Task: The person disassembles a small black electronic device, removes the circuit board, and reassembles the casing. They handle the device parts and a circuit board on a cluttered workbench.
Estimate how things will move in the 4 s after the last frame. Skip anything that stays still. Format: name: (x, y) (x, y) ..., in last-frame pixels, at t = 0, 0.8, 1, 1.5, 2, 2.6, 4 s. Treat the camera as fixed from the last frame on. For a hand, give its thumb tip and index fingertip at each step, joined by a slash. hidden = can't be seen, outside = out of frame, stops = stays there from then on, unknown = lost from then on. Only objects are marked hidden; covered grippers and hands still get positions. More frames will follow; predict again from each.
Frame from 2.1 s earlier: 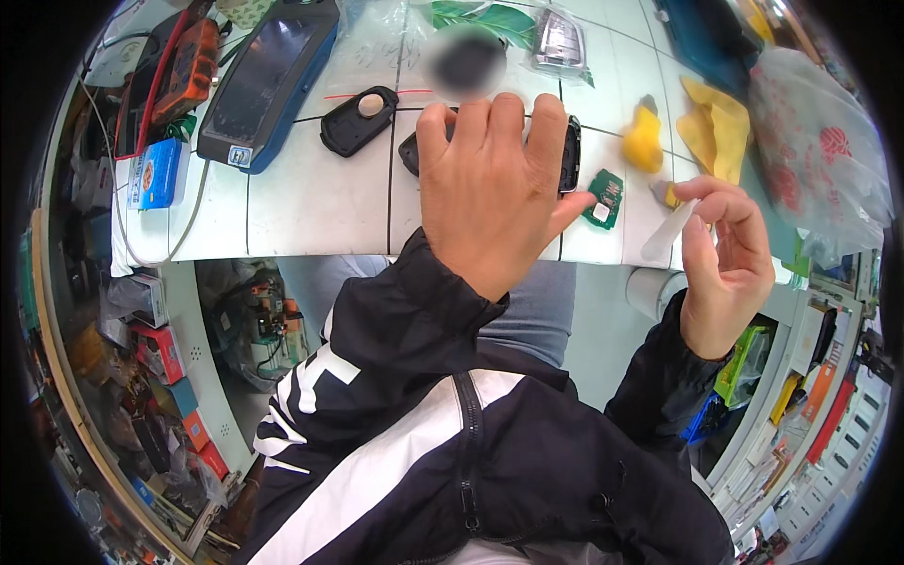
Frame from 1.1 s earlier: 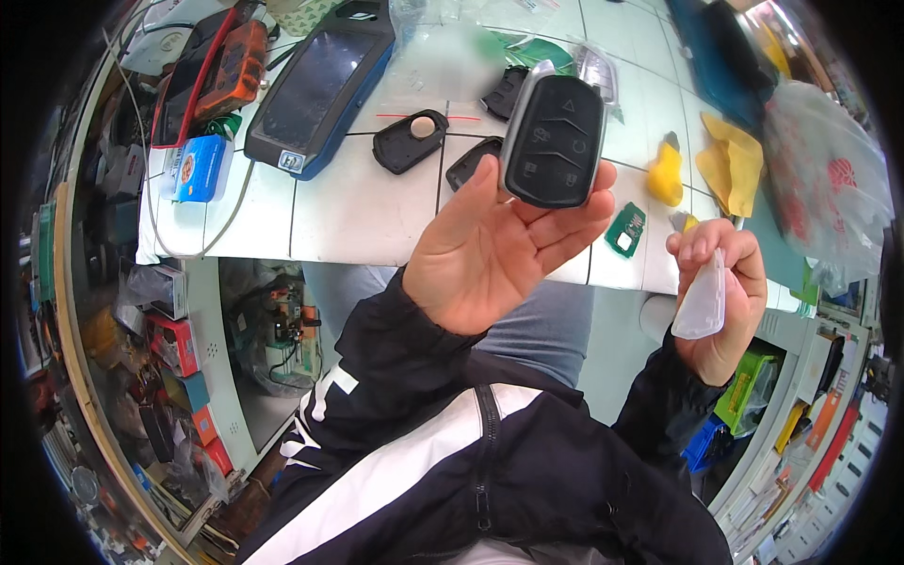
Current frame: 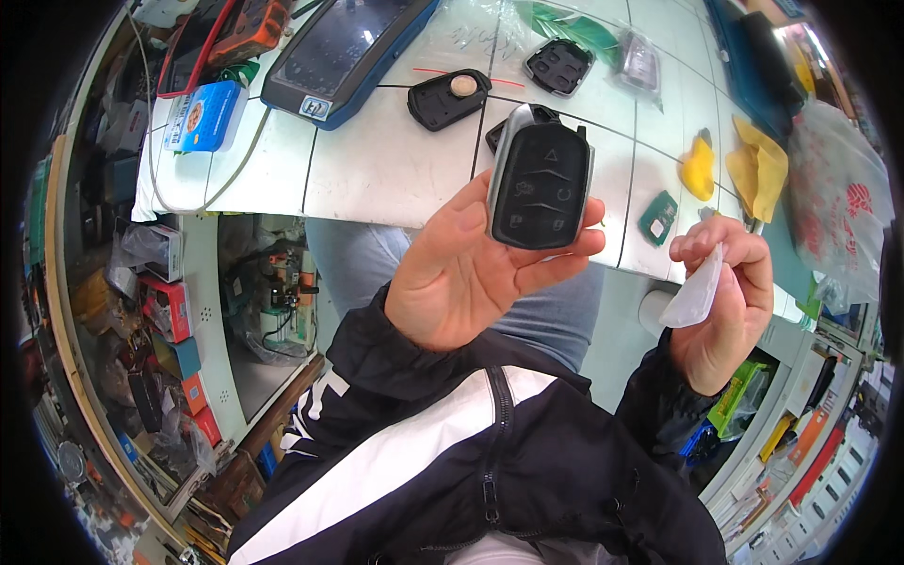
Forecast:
key fob front shell with buttons and silver trim: (540, 182) (548, 211) (536, 217) (546, 214) (555, 209) (551, 208) (594, 202)
translucent silicone membrane: (694, 291) (585, 222) (564, 211) (553, 209) (557, 207) (551, 207) (582, 201)
green circuit board: (658, 218) (658, 218) (658, 218) (658, 218) (658, 218) (658, 218) (608, 207)
left hand: (466, 198)/(547, 162) (528, 250)/(551, 167) (530, 254)/(545, 161) (532, 250)/(543, 161) (522, 251)/(539, 198) (514, 243)/(549, 198) (551, 244)/(581, 179)
right hand: (712, 271)/(718, 256) (610, 212)/(622, 194) (586, 209)/(599, 188) (573, 220)/(584, 194) (602, 224)/(607, 196) (579, 253)/(581, 217) (606, 244)/(637, 180)

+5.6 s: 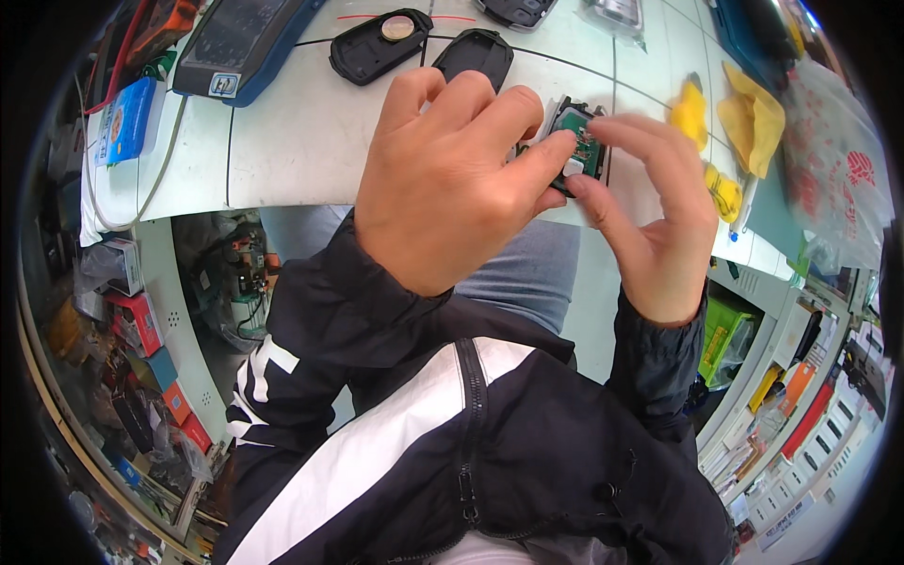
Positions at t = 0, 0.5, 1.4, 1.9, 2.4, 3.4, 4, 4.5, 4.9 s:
key fob front shell with buttons and silver trim: (576, 145) (575, 148) (574, 150) (570, 149) (584, 153) (565, 168) stops
green circuit board: (578, 147) (578, 151) (575, 151) (571, 152) (590, 143) (580, 163) stops
left hand: (533, 194)/(563, 142) (530, 193)/(566, 141) (524, 195)/(556, 137) (518, 184)/(548, 130) (554, 177)/(575, 92) (540, 185)/(597, 79) unknown
right hand: (583, 184)/(605, 137) (583, 184)/(607, 129) (604, 192)/(619, 142) (588, 188)/(595, 138) (596, 169)/(616, 144) (602, 185)/(611, 159) (594, 190)/(607, 164) (603, 185)/(608, 160) (598, 184)/(607, 160)

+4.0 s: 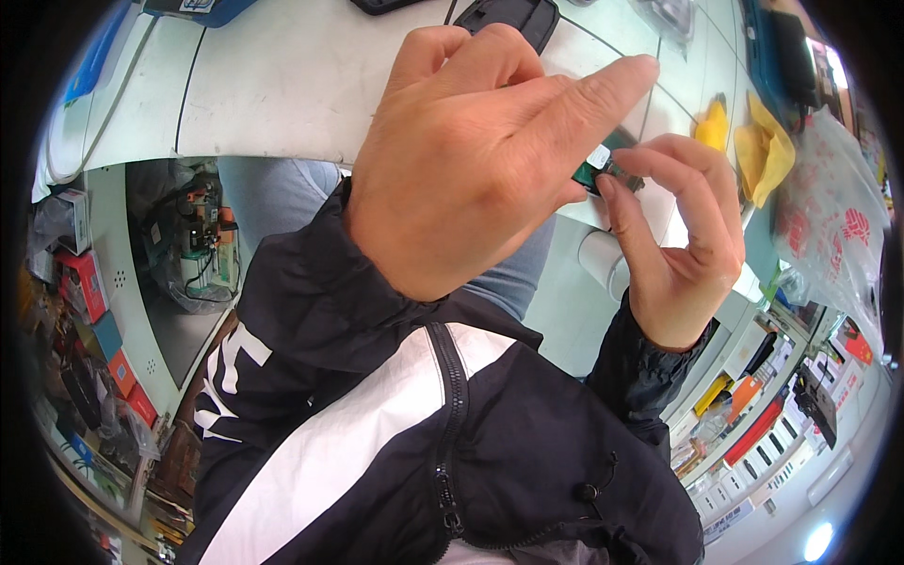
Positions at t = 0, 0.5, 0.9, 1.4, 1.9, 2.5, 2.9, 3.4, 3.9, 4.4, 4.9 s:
key fob front shell with buttons and silver trim: (597, 160) (596, 160) (596, 161) (599, 154) (589, 155) (538, 135) (535, 121) (556, 111) (563, 101) (559, 104) (528, 90)
green circuit board: (602, 161) (598, 157) (600, 156) (606, 161) (596, 157) (540, 135) (539, 122) (556, 111) (561, 100) (558, 103) (530, 87)
black key fob back cover with emblem: (508, 20) (508, 20) (508, 20) (508, 20) (508, 20) (503, 16) (662, 40) (676, 138) (659, 150) (665, 161) (590, 99)
right hand: (607, 187)/(633, 164) (617, 183)/(632, 160) (613, 182)/(631, 160) (615, 187)/(638, 154) (622, 190)/(638, 170) (573, 51)/outside (663, 94)/(696, 48) (657, 167)/(703, 144) (635, 191)/(693, 153) (647, 186)/(680, 157) (597, 155)/(615, 106)

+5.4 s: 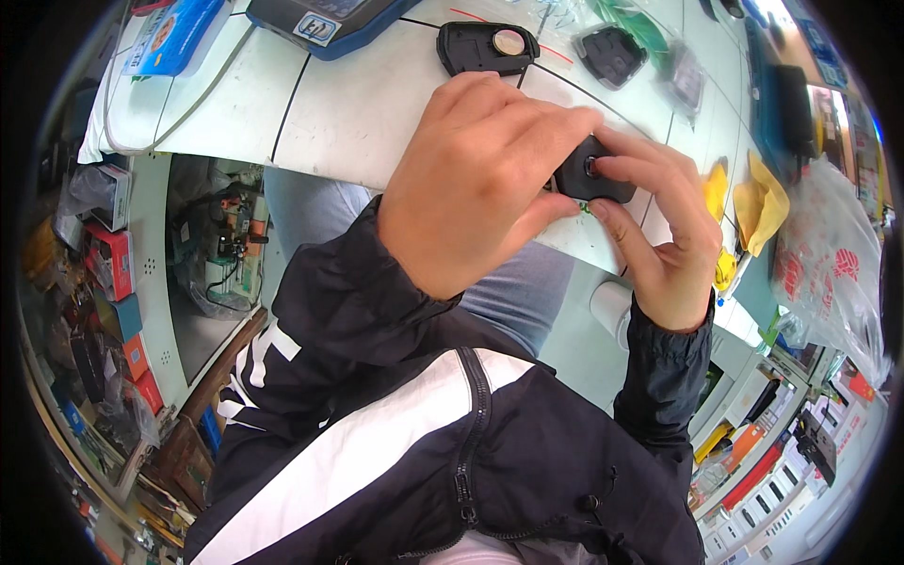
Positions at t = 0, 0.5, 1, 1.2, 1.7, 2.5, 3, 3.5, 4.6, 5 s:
key fob front shell with buttons and silver trim: (565, 172) (595, 181) (628, 202) (642, 217) (692, 183) (716, 250) (723, 240) (726, 269) (708, 228) (705, 258)
black key fob back cover with emblem: (593, 168) (599, 191) (619, 225) (634, 239) (685, 214) (707, 275) (721, 265) (727, 290) (696, 253) (697, 281)
left hand: (547, 202)/(598, 119) (551, 214)/(603, 157) (605, 237)/(606, 181) (626, 251)/(633, 193) (682, 270)/(678, 178) (703, 304)/(700, 245) (703, 285)/(706, 215) (701, 298)/(713, 249) (713, 256)/(702, 191) (713, 279)/(712, 224)
right hand: (600, 208)/(609, 168) (601, 212)/(625, 156) (631, 254)/(656, 200) (647, 259)/(665, 211) (710, 241)/(688, 190) (759, 296)/(740, 219) (762, 284)/(747, 208) (774, 309)/(766, 240) (696, 278)/(718, 227) (700, 286)/(718, 245)

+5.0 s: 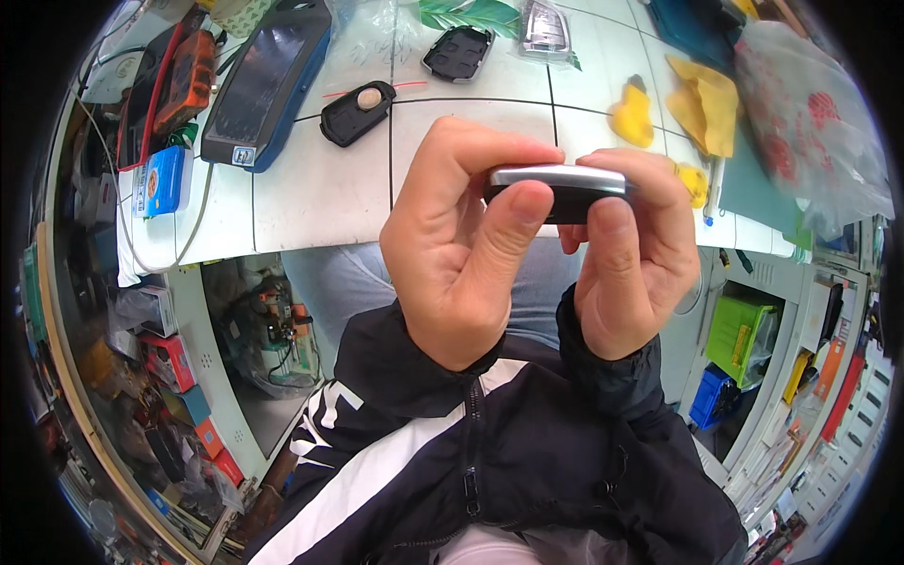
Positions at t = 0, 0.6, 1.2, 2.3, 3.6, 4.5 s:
key fob front shell with buttons and silver trim: (559, 178) (554, 170) (569, 155) (559, 133) (543, 166) (527, 173)
black key fob back cover with emblem: (562, 203) (552, 186) (565, 172) hidden hidden hidden
left hand: (545, 192)/(540, 144) (533, 193)/(543, 136) (552, 192)/(544, 112) (473, 97)/(523, 109) (506, 127)/(533, 161) (498, 148)/(515, 145)
right hand: (586, 207)/(589, 158) (544, 199)/(568, 147) (565, 189)/(583, 143) (576, 181)/(584, 157) (572, 151)/(538, 140) (523, 209)/(521, 152)

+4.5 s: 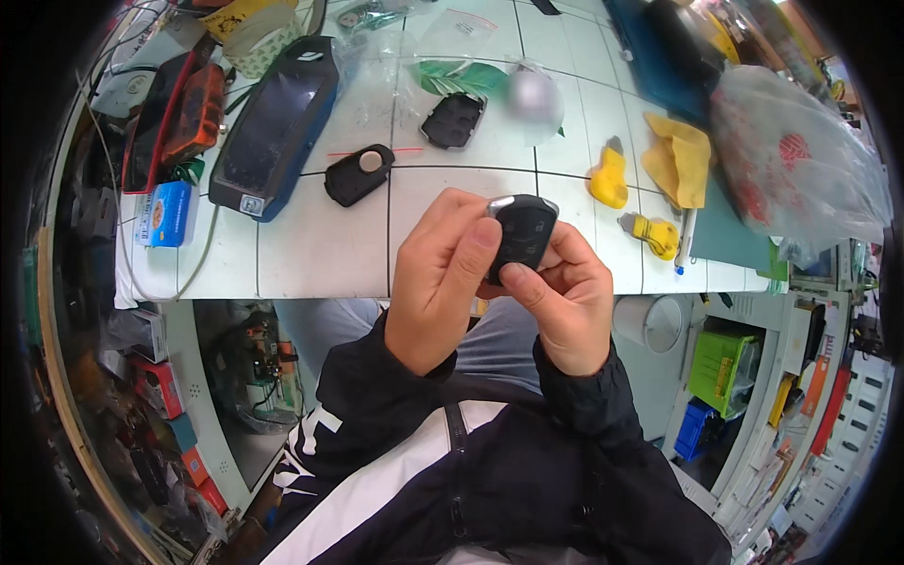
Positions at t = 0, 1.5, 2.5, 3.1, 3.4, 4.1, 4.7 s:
key fob front shell with buttons and silver trim: (517, 240) (633, 263) (627, 258) (569, 249) (578, 275) (567, 252) (539, 217)
black key fob back cover with emblem: hidden (642, 274) (598, 258) (562, 266) (570, 294) (565, 271) (543, 240)
left hand: (493, 219)/(508, 214) (615, 283)/(639, 237) (594, 306)/(600, 210) (567, 283)/(564, 234) (574, 307)/(566, 250) (556, 295)/(555, 215) (488, 204)/(527, 139)
right hand: (512, 273)/(512, 219) (638, 284)/(659, 242) (620, 285)/(623, 198) (573, 300)/(619, 207) (586, 338)/(560, 202) (598, 316)/(613, 214) (525, 280)/(583, 242)

